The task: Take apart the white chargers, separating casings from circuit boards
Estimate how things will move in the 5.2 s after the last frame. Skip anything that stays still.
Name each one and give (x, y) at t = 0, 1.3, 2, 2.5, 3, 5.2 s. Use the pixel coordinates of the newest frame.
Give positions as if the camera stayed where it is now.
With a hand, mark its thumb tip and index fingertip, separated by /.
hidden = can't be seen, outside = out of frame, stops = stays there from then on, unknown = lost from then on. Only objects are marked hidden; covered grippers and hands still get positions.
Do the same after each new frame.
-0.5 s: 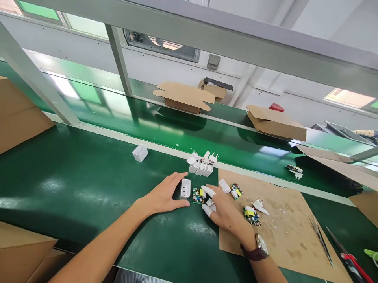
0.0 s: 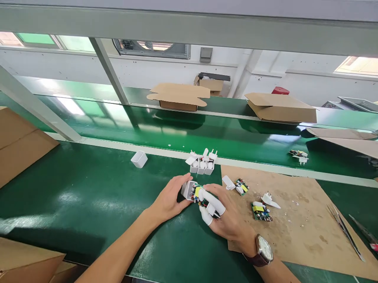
white charger casing: (189, 190) (190, 191) (193, 195) (194, 194) (194, 195) (199, 197)
circuit board with white plug cap: (200, 196) (200, 196) (189, 196) (191, 190) (190, 195) hidden
left hand: (189, 196)/(190, 174) (191, 198)/(193, 177) (188, 197)/(193, 175) (192, 200)/(190, 172) (194, 201)/(190, 173) (200, 214)/(193, 185)
right hand: (208, 203)/(202, 190) (205, 202)/(201, 189) (202, 201)/(194, 190) (203, 199)/(193, 191) (201, 201)/(191, 193) (209, 196)/(200, 189)

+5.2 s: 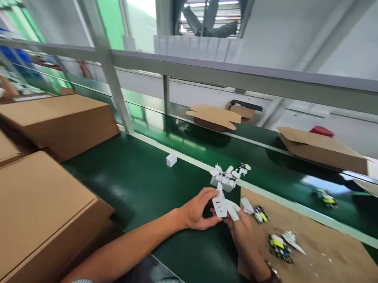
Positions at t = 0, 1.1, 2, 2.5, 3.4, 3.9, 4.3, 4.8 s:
white charger casing: (220, 205) (203, 172) (210, 177) stops
white charger casing: (171, 160) (171, 160) (171, 160) (171, 160) (197, 187) (200, 189) stops
circuit board with white plug cap: (243, 169) (243, 169) (246, 162) (228, 170) (221, 204) (213, 200) (216, 203) (217, 205)
left hand: (219, 221)/(219, 191) (206, 177)/(200, 162) (225, 163)/(220, 157) (204, 162)/(200, 162) (191, 187)/(203, 184) (195, 193)/(203, 178) (199, 199)/(204, 179) (199, 202)/(204, 180)
right hand: (230, 207)/(221, 200) (214, 220)/(209, 207) (209, 222)/(204, 209) (217, 211)/(215, 198) (220, 214)/(214, 201) (213, 219)/(217, 198) (224, 216)/(219, 196) (219, 218)/(217, 198)

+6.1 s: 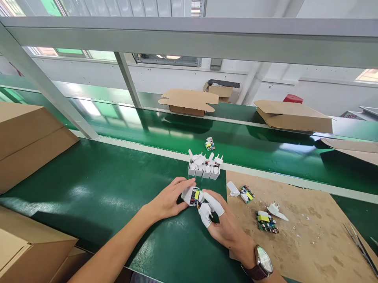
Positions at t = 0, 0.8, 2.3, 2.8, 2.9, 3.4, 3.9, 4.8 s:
white charger casing: (190, 195) (190, 196) (202, 209) (200, 207) (200, 207) (199, 206) (198, 207) (200, 202)
circuit board with white plug cap: (198, 198) (198, 197) (192, 199) (190, 197) (190, 197) (189, 196) (188, 196) (193, 200)
circuit board with white plug cap: (210, 144) (210, 144) (210, 144) (186, 140) (185, 140) (212, 120) (246, 202) (246, 202)
left hand: (188, 200)/(196, 178) (188, 201)/(196, 180) (178, 146)/(176, 135) (178, 142)/(176, 134) (180, 142)/(177, 136) (210, 129)/(205, 128) (256, 187)/(256, 186) (199, 229)/(188, 174)
right hand: (206, 208)/(203, 191) (206, 208)/(203, 192) (197, 212)/(190, 207) (194, 213)/(189, 207) (193, 213)/(189, 207) (193, 212)/(190, 206) (194, 214)/(189, 205) (207, 208)/(197, 199)

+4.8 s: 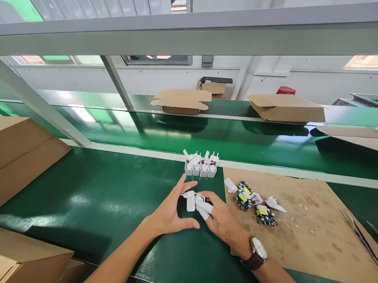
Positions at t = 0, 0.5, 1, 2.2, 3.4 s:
white charger casing: (197, 201) (196, 199) (196, 200) (175, 173) hidden
row of white chargers: (201, 167) (201, 167) (201, 167) (201, 167) (194, 138)
left hand: (198, 229)/(183, 174) (194, 210)/(189, 179) (194, 210)/(190, 180) (177, 179)/(168, 162) (185, 146)/(183, 135)
right hand: (205, 206)/(194, 199) (204, 207)/(195, 196) (202, 207)/(194, 197) (210, 191)/(210, 179) (203, 141)/(207, 132)

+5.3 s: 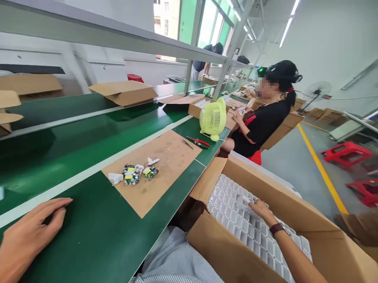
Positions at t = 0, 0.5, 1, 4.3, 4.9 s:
row of empty white casings: hidden (249, 202) (125, 179) hidden outside
row of empty white casings: hidden hidden hidden (270, 189) (29, 263)

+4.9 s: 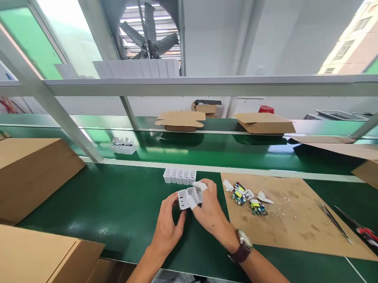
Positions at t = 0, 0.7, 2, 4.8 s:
row of empty white casings: (191, 197) (178, 187) hidden hidden
left hand: (181, 209)/(180, 195) (166, 193)/(165, 171) outside/(271, 277) unknown
right hand: (192, 197)/(191, 186) (193, 188)/(189, 174) outside unknown

